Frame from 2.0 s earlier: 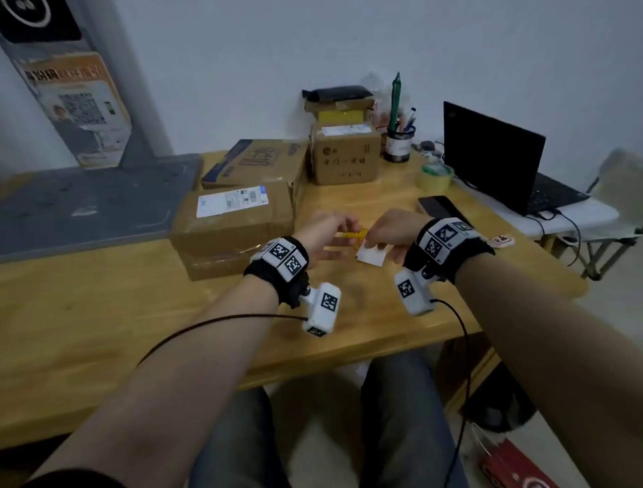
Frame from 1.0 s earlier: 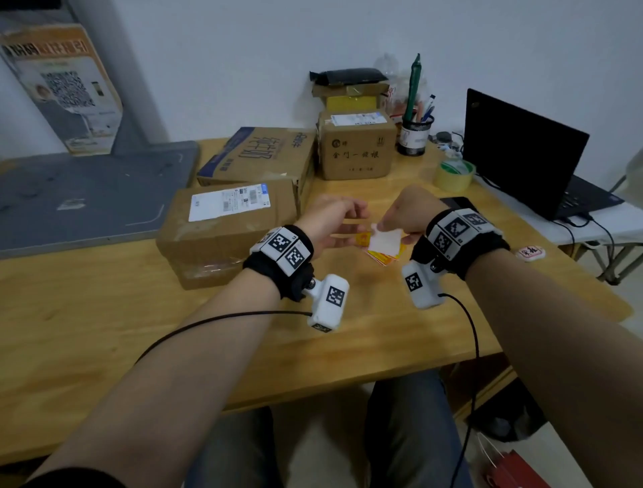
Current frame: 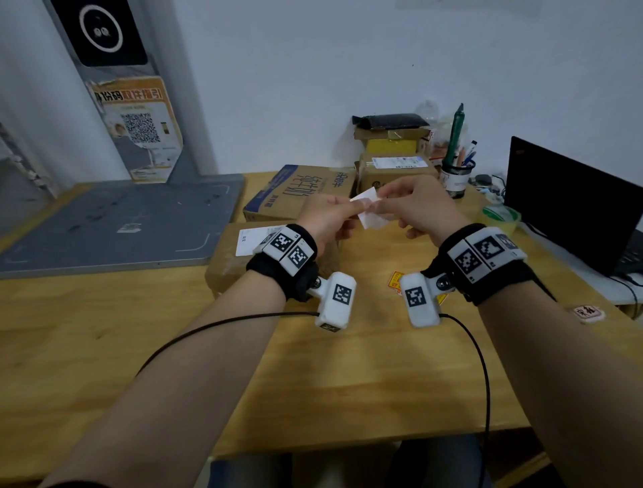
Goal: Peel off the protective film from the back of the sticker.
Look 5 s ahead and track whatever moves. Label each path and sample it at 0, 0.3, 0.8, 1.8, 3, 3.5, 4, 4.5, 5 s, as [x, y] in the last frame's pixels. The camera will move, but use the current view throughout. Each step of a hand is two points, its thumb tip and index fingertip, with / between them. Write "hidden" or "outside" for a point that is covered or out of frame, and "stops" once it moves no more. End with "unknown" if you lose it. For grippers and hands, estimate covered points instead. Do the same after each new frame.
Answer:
yellow and red fragile sticker: [370, 208] [393, 224] [394, 226] [321, 166] [309, 181] [303, 177] [310, 174] stops
white paper square: [370, 208] [395, 225] [395, 228] [381, 290] stops
left hand: [367, 206]/[360, 214] [372, 209]/[369, 215] [380, 213]/[377, 217] [311, 171]/[311, 170] [306, 169]/[313, 164] [301, 168]/[308, 166] [306, 172]/[313, 167] [305, 176]/[313, 168] [313, 167]/[318, 169]
right hand: [372, 202]/[377, 197] [399, 218]/[398, 204] [407, 218]/[405, 207] [332, 172]/[335, 164] [311, 172]/[313, 171] [306, 171]/[308, 173] [318, 168]/[314, 172] [319, 166]/[315, 175] [321, 168]/[318, 177]

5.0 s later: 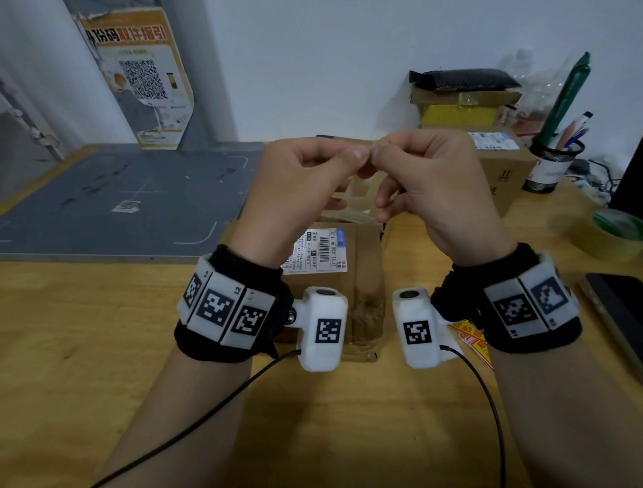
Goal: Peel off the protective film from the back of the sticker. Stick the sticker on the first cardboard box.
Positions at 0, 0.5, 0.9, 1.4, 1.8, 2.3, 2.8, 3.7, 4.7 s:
yellow and red fragile sticker: [354, 164] [355, 162] [345, 160] [357, 175] [342, 164] [352, 186] [344, 187] [335, 228] [328, 280]
white sticker backing film: hidden [361, 160] [361, 160] [363, 176] [372, 171] [432, 227] [436, 258] [446, 349] hidden
left hand: [360, 151]/[367, 155] [345, 151]/[354, 159] [321, 147]/[332, 157] [345, 150]/[353, 164] [316, 145]/[326, 155] [326, 159]/[345, 157] [330, 161]/[348, 172] [315, 223]/[319, 231] [315, 267]/[308, 267]
right hand: [371, 153]/[365, 168] [367, 157]/[364, 169] [384, 163]/[375, 176] [362, 144]/[360, 175] [387, 165]/[388, 178] [419, 183]/[411, 180] [358, 138]/[358, 181] [355, 205]/[351, 237] [336, 276]/[344, 285]

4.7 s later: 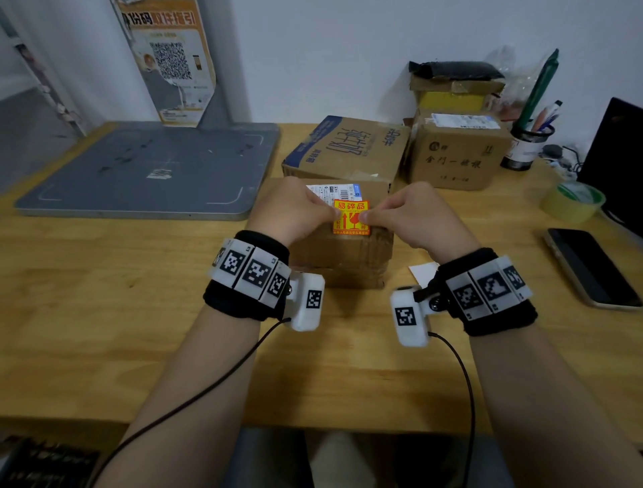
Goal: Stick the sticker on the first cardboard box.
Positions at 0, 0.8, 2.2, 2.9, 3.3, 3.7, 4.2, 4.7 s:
yellow and red fragile sticker: [351, 217] [352, 219] [345, 220] [353, 232] [360, 233] stops
cardboard box with white shipping label: [337, 239] [337, 239] [337, 239] [337, 239] [337, 239] [337, 239] [320, 229] [322, 183]
left hand: [341, 206]/[334, 209] [347, 221]/[337, 218] [328, 210]/[329, 205] [309, 172]/[327, 205] [312, 175]/[328, 206] [318, 179]/[332, 207] [292, 194]/[291, 185] [268, 187]/[248, 175]
right hand: [358, 212]/[363, 219] [354, 221]/[367, 224] [355, 205]/[337, 224] [369, 204]/[348, 223] [384, 206]/[365, 224] [373, 212]/[371, 238] [389, 205]/[388, 201] [400, 190]/[397, 187]

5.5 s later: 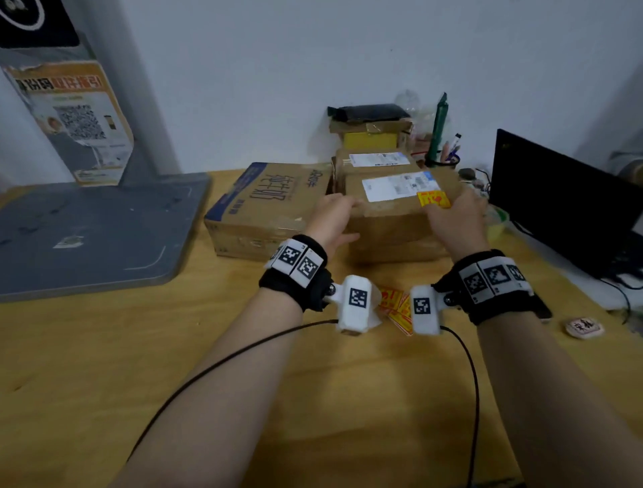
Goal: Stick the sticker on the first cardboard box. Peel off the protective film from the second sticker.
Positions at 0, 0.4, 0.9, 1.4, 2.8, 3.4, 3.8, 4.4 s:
yellow and red fragile sticker: hidden hidden hidden hidden hidden hidden [393, 310] [370, 276]
cardboard box with blue print: [271, 206] [271, 206] [269, 210] [254, 255] [250, 260] stops
left hand: [361, 203]/[352, 197] [289, 190]/[283, 176] [236, 216]/[224, 206] [216, 265]/[207, 252] [331, 278]/[344, 271] stops
right hand: [424, 206]/[451, 196] [376, 189]/[381, 179] [291, 215]/[296, 215] [293, 265]/[296, 272] [387, 307]/[398, 295] [379, 307]/[403, 299] [376, 307]/[402, 299] [361, 301]/[386, 297]

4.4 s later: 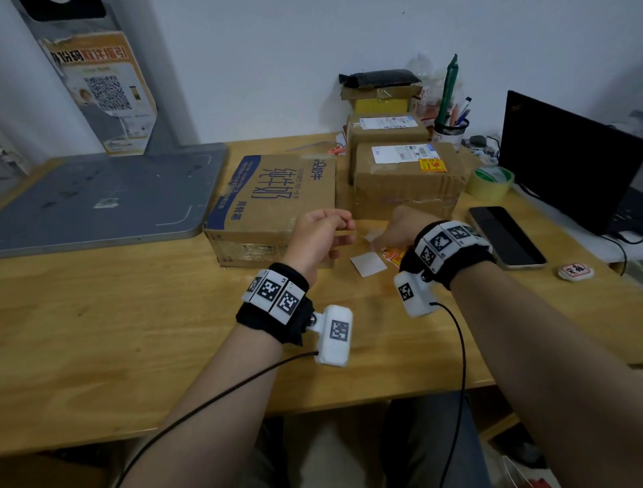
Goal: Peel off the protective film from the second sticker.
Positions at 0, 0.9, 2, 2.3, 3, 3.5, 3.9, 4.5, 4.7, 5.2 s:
yellow and red fragile sticker: [377, 225] [334, 155] [302, 120] [303, 119] [309, 135] [305, 131] [302, 129] [297, 124] [299, 131] [293, 146]
white sticker backing film: hidden hidden hidden hidden hidden hidden hidden [325, 131] [334, 157] [353, 215]
left hand: [339, 223]/[351, 215] [322, 148]/[325, 143] [294, 126]/[303, 122] [296, 122]/[303, 114] [302, 123]/[309, 115] [304, 124]/[314, 117] [303, 115]/[314, 115] [278, 116]/[283, 125] [274, 122]/[278, 131] [283, 122]/[288, 141]
right hand: [369, 248]/[391, 244] [347, 152]/[345, 157] [303, 122]/[304, 124] [305, 121]/[306, 120] [309, 121]/[310, 121] [310, 119]/[309, 124] [314, 119]/[313, 126] [338, 129]/[338, 141] [342, 148]/[351, 160] [347, 144]/[333, 151]

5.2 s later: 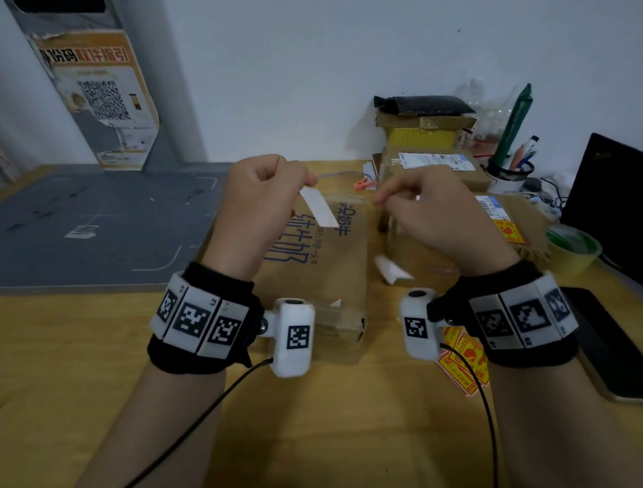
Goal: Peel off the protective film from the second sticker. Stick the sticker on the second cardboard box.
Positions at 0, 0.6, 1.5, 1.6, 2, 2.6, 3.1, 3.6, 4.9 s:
yellow and red fragile sticker: [318, 206] [330, 196] [360, 216] [360, 219] [306, 244] [286, 283] [291, 282] [293, 281] [279, 289]
left hand: [306, 172]/[311, 198] [307, 157]/[310, 196] [345, 207]/[349, 206] [341, 215]/[346, 213] [289, 238]/[289, 242] [282, 277]/[279, 284] [286, 275]/[282, 288] [285, 280]/[275, 295] [262, 286]/[265, 282]
right hand: [393, 200]/[373, 208] [334, 209]/[350, 219] [357, 209]/[361, 203] [362, 215]/[363, 204] [319, 253]/[322, 268] [297, 288]/[309, 311] [298, 286]/[315, 304] [292, 289]/[325, 290] [275, 281]/[279, 303]

